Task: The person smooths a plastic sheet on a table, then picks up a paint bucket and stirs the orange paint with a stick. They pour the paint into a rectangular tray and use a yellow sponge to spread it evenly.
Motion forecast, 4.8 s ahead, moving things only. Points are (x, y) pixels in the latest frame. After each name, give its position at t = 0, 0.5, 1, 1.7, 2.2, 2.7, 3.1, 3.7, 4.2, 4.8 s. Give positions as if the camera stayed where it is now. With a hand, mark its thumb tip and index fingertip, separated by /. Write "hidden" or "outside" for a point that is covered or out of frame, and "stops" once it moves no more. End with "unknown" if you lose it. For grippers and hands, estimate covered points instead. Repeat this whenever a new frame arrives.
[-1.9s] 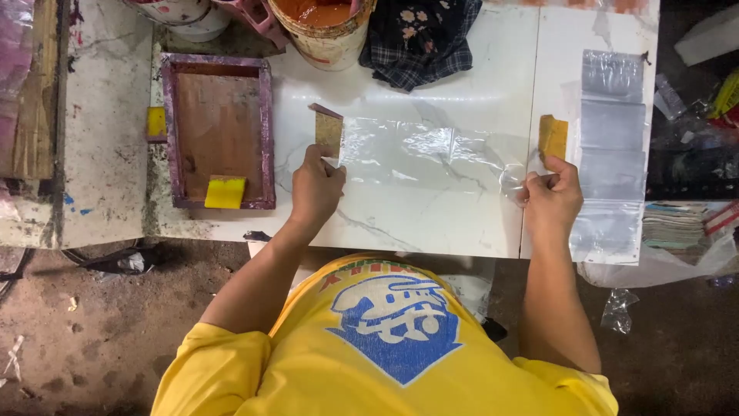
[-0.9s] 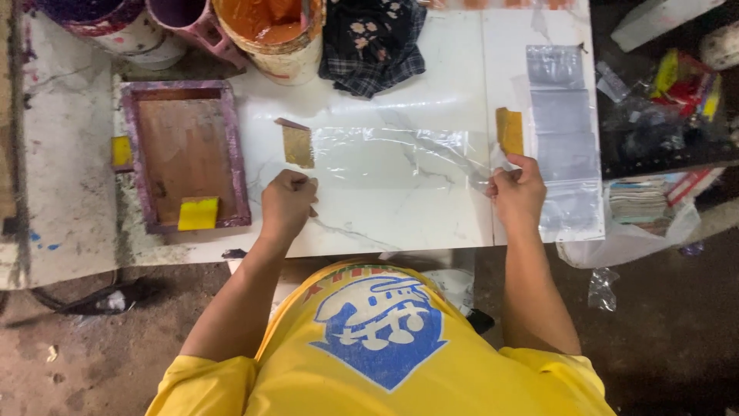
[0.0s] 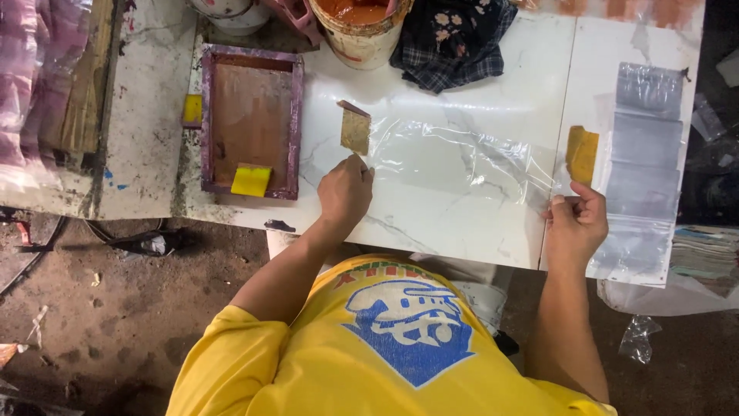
left hand: (365, 172)/(361, 175) (371, 161)/(362, 152) (367, 168)/(359, 156) (364, 174)/(358, 162) (363, 177)/(355, 166) (366, 172)/(360, 161) stops
right hand: (557, 200)/(570, 186) (558, 200)/(572, 186) (562, 197)/(575, 186) (561, 201)/(573, 188) (561, 201)/(572, 192) (556, 204)/(567, 193) (558, 202)/(567, 191) (521, 195)/(538, 180) (550, 204)/(566, 206) (522, 207)/(537, 198)

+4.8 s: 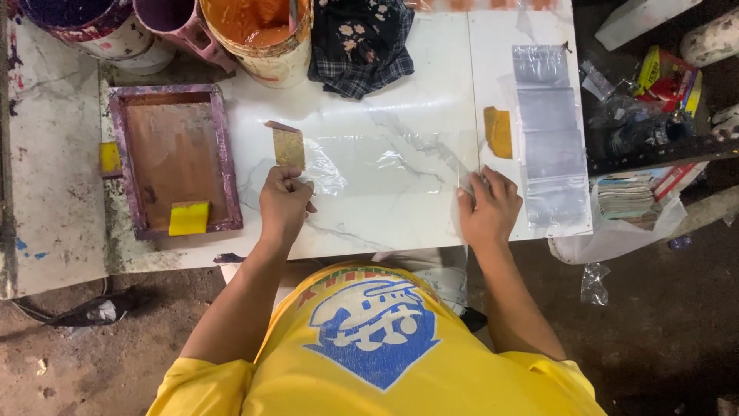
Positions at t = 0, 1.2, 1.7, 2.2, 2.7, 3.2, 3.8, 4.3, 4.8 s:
left hand: (306, 188)/(299, 176) (306, 187)/(297, 175) (306, 188)/(298, 176) (304, 189)/(296, 176) (305, 190)/(297, 178) (303, 191)/(295, 177) (359, 204)/(341, 175) (369, 205)/(350, 167) (383, 186)/(363, 145)
right hand: (460, 188)/(472, 177) (476, 178)/(491, 162) (481, 177)/(493, 163) (482, 179)/(493, 165) (484, 178)/(493, 164) (484, 179)/(494, 165) (459, 181)/(475, 164) (448, 187)/(466, 166) (424, 175)/(447, 140)

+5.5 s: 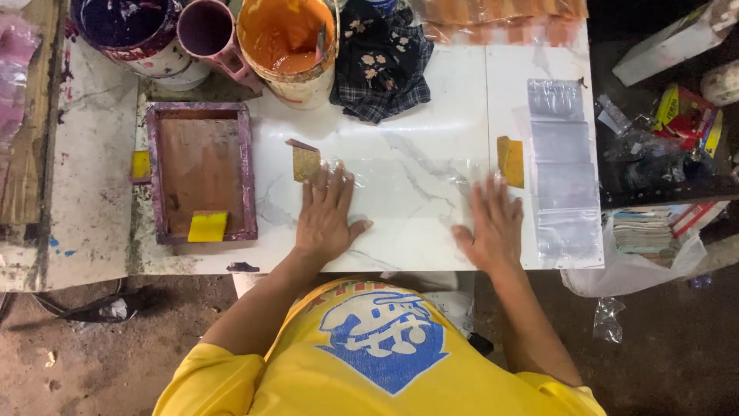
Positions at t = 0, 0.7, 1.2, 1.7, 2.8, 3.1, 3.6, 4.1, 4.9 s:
clear plastic sheet: (404, 188) (408, 186) (407, 182) (408, 182) (420, 172) (424, 172) (421, 171) (416, 172) (428, 175)
left hand: (373, 218)/(350, 178) (372, 223)/(346, 182) (369, 218)/(339, 179) (371, 212)/(340, 174) (369, 219)/(343, 178) (367, 217)/(336, 178) (393, 213)/(371, 171) (379, 216)/(346, 174) (159, 202)/(137, 196)
right hand: (452, 223)/(475, 184) (452, 226)/(478, 195) (457, 224)/(481, 194) (447, 209)/(470, 178) (452, 208)/(474, 179) (455, 207)/(483, 181) (437, 216)/(457, 180) (442, 212)/(465, 179) (395, 231)/(405, 201)

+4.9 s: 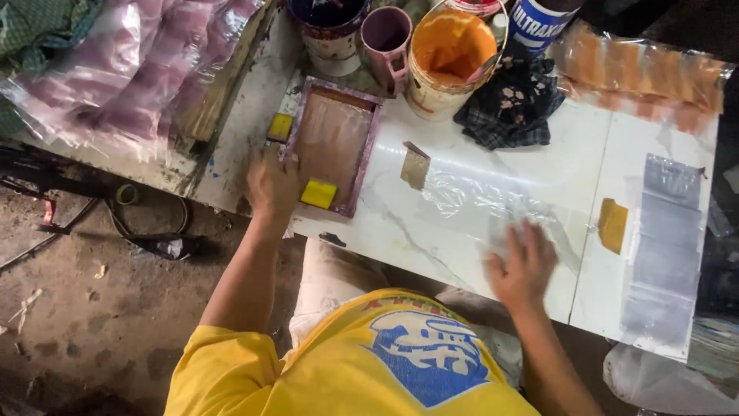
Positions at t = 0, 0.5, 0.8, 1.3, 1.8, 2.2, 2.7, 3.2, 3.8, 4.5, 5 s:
purple rectangular screen frame with yellow squeegee: (333, 147) (331, 144) (333, 144) (349, 155) (470, 210) (546, 232) (581, 236) (592, 238) (596, 239) (585, 235) (581, 234)
left hand: (292, 157)/(276, 147) (296, 159)/(289, 154) (296, 160)/(290, 154) (308, 176)/(298, 167) (427, 222)/(424, 212) (502, 246)/(501, 233) (533, 252)/(533, 237) (540, 254)/(540, 238) (544, 255)/(545, 239) (538, 252)/(538, 236) (534, 253)/(534, 236)
right hand: (484, 252)/(505, 227) (361, 206)/(370, 182) (357, 192)/(367, 176) (388, 213)/(390, 186) (499, 278)/(506, 251) (593, 290)/(591, 269) (632, 298)/(629, 277) (646, 299)/(639, 278) (651, 299)/(643, 278) (638, 296)/(629, 275) (634, 294)/(624, 273)

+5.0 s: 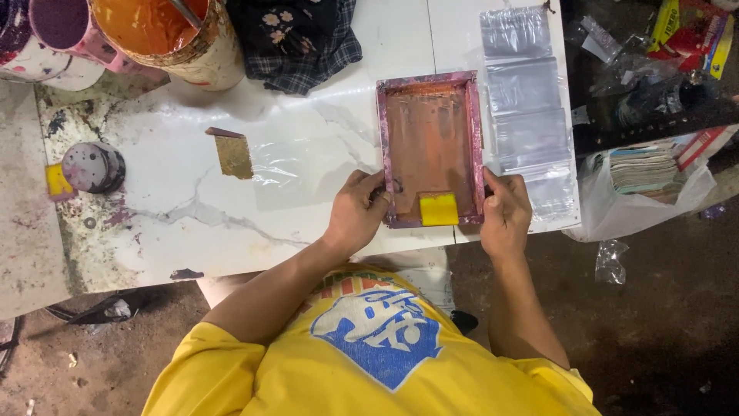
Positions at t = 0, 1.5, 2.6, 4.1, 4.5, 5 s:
purple rectangular screen frame with yellow squeegee: (431, 149) (425, 148) (427, 147) (416, 159) (358, 163) (358, 163)
left hand: (387, 196)/(384, 175) (387, 197)/(381, 175) (361, 196)/(360, 178) (379, 198)/(384, 173) (232, 172)/(217, 154) (153, 100)/(135, 84)
right hand: (493, 196)/(485, 172) (485, 189)/(482, 168) (480, 185)/(482, 169) (481, 174)/(490, 155) (350, 186)/(345, 158) (243, 6)/outside

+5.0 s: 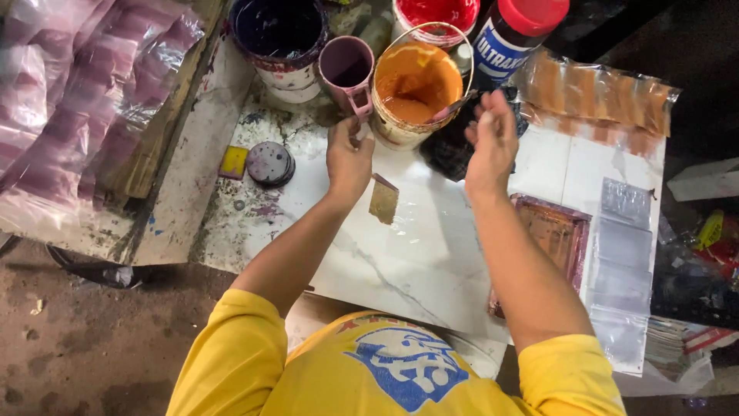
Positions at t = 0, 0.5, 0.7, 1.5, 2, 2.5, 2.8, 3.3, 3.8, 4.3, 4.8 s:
dark floral and plaid cloth: (456, 144) (456, 144) (456, 144) (456, 144) (477, 129) (479, 123) (481, 133) (477, 158) stops
bucket of orange paint: (416, 94) (416, 94) (416, 94) (416, 94) (416, 94) (416, 94) (416, 94) (414, 93) (410, 93) (417, 168) (428, 210)
left hand: (370, 140)/(357, 122) (352, 117)/(355, 117) (344, 125)/(344, 124) (380, 158)/(370, 133) (381, 144)/(360, 121) (472, 143)/(467, 152) (437, 174)/(432, 156) (388, 158)/(376, 132) (384, 147)/(380, 133) (329, 153)/(409, 136) (337, 180)/(417, 159)
right hand: (489, 115)/(498, 94) (487, 148)/(489, 131) (486, 151)/(488, 132) (486, 132)/(471, 114) (467, 130)/(493, 109) (488, 150)/(485, 155) (514, 131)/(536, 120) (477, 24)/(476, 9) (431, 59)/(438, 61) (458, 184)/(461, 190) (487, 267)/(491, 271)

